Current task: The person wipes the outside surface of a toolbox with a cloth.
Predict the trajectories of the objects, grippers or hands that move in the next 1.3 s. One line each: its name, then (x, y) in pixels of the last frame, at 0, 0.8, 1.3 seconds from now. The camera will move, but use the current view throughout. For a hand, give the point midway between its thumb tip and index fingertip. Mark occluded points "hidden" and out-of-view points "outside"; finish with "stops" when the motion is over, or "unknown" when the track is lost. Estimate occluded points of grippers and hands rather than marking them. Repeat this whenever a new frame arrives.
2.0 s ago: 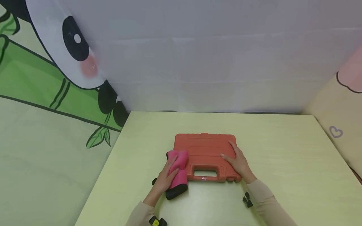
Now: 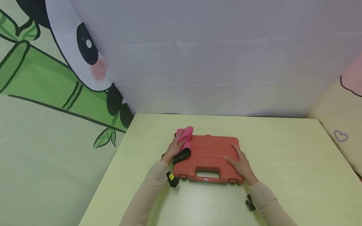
orange and black plastic toolbox: (208, 159) (209, 158) (213, 152)
pink cloth with black trim: (183, 144) (181, 164) (187, 140)
left hand: (179, 135) (178, 153) (183, 132)
right hand: (222, 149) (223, 148) (227, 141)

